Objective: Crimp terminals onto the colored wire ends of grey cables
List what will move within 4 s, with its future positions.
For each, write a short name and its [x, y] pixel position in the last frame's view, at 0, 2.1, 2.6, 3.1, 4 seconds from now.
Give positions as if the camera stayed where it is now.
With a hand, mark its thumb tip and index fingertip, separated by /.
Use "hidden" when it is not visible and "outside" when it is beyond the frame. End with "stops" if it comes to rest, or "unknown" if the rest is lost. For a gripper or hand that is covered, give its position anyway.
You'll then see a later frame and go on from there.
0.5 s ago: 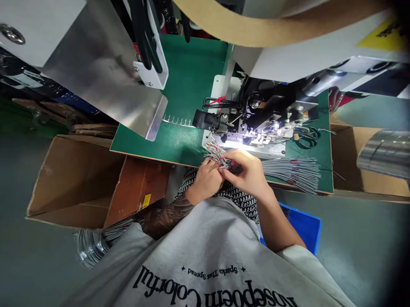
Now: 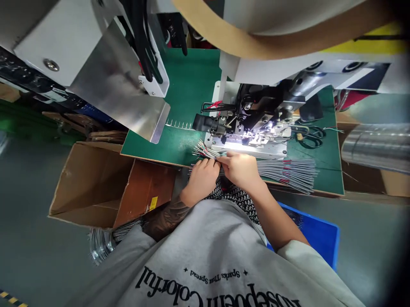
left hand: [211, 171]/[216, 168] [139, 142]/[133, 134] [141, 142]/[141, 136] [139, 147]/[139, 140] [145, 156]/[146, 150]

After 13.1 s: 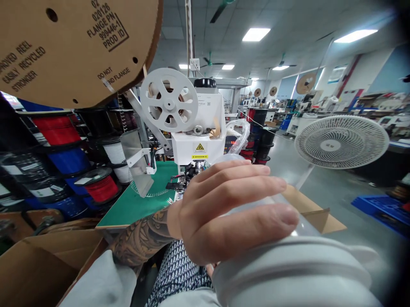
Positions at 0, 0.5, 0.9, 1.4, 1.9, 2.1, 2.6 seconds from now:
clear water bottle with white lid: hidden hidden [229, 231] [207, 263] [207, 262] [221, 253] [278, 182]

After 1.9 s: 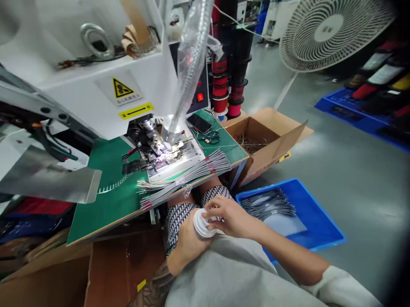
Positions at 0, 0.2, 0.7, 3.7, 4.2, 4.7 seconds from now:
clear water bottle with white lid: [204, 223] [216, 211] [268, 112] hidden hidden hidden
left hand: [214, 231]/[205, 212] [223, 223]/[212, 197] [177, 212]/[182, 204] [170, 198]/[167, 194] [167, 204]/[169, 199] [169, 203]/[170, 193]
right hand: [208, 233]/[202, 220] [217, 230]/[207, 194] [258, 114]/[267, 93] unknown

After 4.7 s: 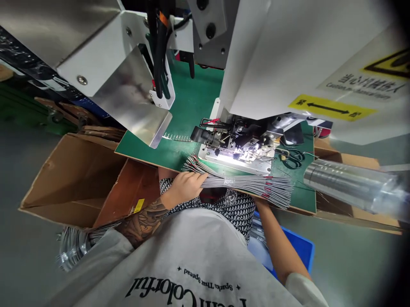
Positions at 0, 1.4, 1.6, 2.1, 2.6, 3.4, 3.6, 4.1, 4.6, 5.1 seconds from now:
bunch of grey cables with colored wire ends: [205, 171] [210, 172] [210, 171] [206, 169] [208, 169] [209, 164] [208, 165] [207, 168] [203, 171] [217, 172]
left hand: [200, 184]/[206, 175] [198, 174]/[203, 173] [196, 170]/[200, 168] [196, 170]/[193, 155] [198, 176]/[198, 164] [221, 171]/[219, 168] [222, 170]/[217, 167] [218, 171]/[214, 171] [216, 173]/[211, 171] [234, 173]/[230, 174]

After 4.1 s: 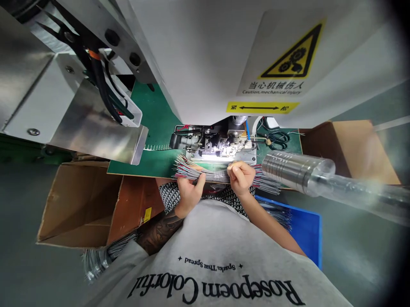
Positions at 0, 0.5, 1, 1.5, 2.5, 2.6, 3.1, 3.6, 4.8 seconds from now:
bunch of grey cables with colored wire ends: [193, 171] [190, 175] [202, 174] [205, 174] [207, 171] [207, 172] [205, 171] [206, 172] [208, 168]
left hand: [206, 171]/[203, 172] [204, 173]/[200, 172] [221, 169]/[217, 171] [220, 172]/[220, 173] [217, 170]/[216, 176] [218, 171]/[216, 176] [215, 168]/[216, 172] [216, 169]/[218, 173] [218, 165]/[217, 170]
right hand: [233, 165]/[226, 171] [232, 171]/[226, 173] [227, 165]/[224, 165] [230, 160]/[230, 160] [223, 161]/[224, 167] [223, 161]/[224, 167] [224, 165]/[226, 170] [223, 159]/[226, 172] [226, 155]/[228, 165]

